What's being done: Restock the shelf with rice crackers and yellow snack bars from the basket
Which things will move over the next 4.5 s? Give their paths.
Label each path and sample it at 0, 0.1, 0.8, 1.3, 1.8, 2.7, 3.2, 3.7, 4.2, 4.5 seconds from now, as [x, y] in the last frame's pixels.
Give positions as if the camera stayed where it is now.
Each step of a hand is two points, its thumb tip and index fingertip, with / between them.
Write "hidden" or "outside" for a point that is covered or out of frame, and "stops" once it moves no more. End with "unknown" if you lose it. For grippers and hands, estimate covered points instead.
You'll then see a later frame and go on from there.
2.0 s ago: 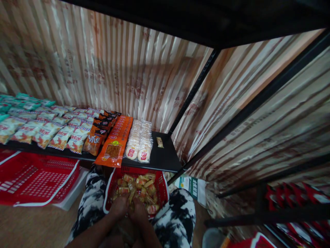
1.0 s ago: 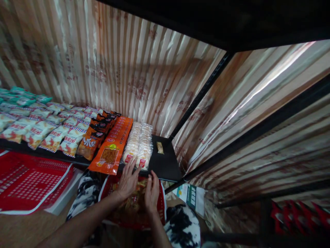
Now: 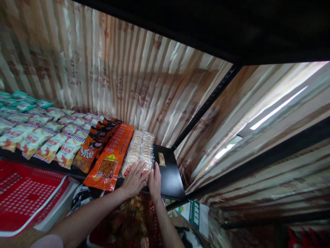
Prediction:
right hand: [153, 170]/[156, 163] [154, 168]/[156, 161] [152, 164]/[154, 159] [150, 154]/[153, 146] [138, 141]/[142, 136] [138, 142]/[141, 137] stops

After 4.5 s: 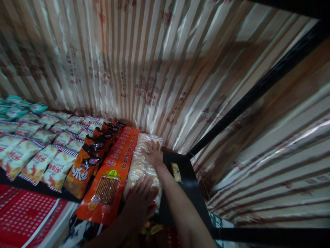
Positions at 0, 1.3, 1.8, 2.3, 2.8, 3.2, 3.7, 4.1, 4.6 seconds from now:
left hand: [155, 205]/[158, 189] [155, 205]/[158, 190] [155, 209]/[158, 189] [139, 224]/[141, 205] [138, 223]/[139, 205] [137, 224]/[139, 207] [141, 225]/[147, 207] [143, 227]/[148, 210] outside
right hand: [142, 150]/[146, 142] [148, 158]/[147, 150] [169, 201]/[170, 189] [155, 210]/[162, 196] [155, 207]/[159, 194] [154, 206]/[159, 194] [157, 206]/[160, 192] [158, 207]/[160, 193] [162, 234]/[159, 220]

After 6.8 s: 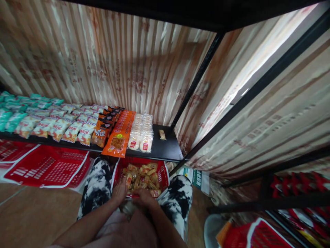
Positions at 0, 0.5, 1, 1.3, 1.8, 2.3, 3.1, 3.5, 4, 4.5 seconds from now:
yellow snack bar: [128, 182] [129, 183] [137, 176] [143, 171] [148, 162] [151, 157] [159, 151] [162, 141] [162, 131] [161, 125]
left hand: [124, 185]/[126, 178] [127, 184]/[128, 178] [132, 174]/[135, 174] [140, 168]/[144, 170] [144, 159]/[146, 155] [147, 155]/[148, 150] [155, 147]/[156, 146] [160, 144]/[159, 137] [163, 138]/[164, 134] [163, 132]/[165, 131]
right hand: [133, 202]/[131, 197] [134, 202]/[133, 200] [142, 175]/[141, 177] [144, 173]/[143, 169] [149, 163]/[147, 161] [155, 157]/[153, 157] [160, 153]/[158, 153] [163, 143]/[161, 144] [162, 135]/[161, 135] [162, 130]/[161, 129]

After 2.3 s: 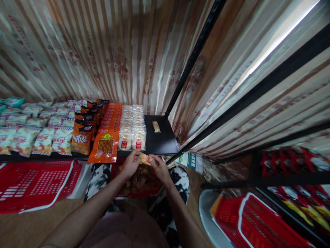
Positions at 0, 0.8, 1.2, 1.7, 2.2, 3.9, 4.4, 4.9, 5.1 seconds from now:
yellow snack bar: [145, 159] [154, 151] [157, 138] [156, 125] [154, 117] hidden [147, 112] stops
left hand: [141, 156]/[141, 150] [149, 146]/[150, 144] [154, 141]/[152, 133] [158, 133]/[158, 128] [157, 125]/[159, 123] unknown
right hand: [150, 158]/[148, 157] [156, 153]/[153, 152] [157, 141]/[156, 140] [156, 130]/[155, 129] [155, 123]/[155, 121] unknown

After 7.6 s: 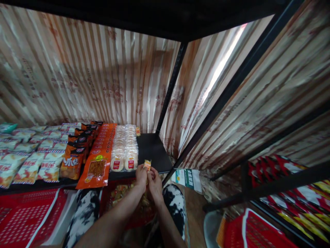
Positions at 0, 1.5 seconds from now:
right hand: [149, 172]/[149, 168] [155, 166]/[154, 162]

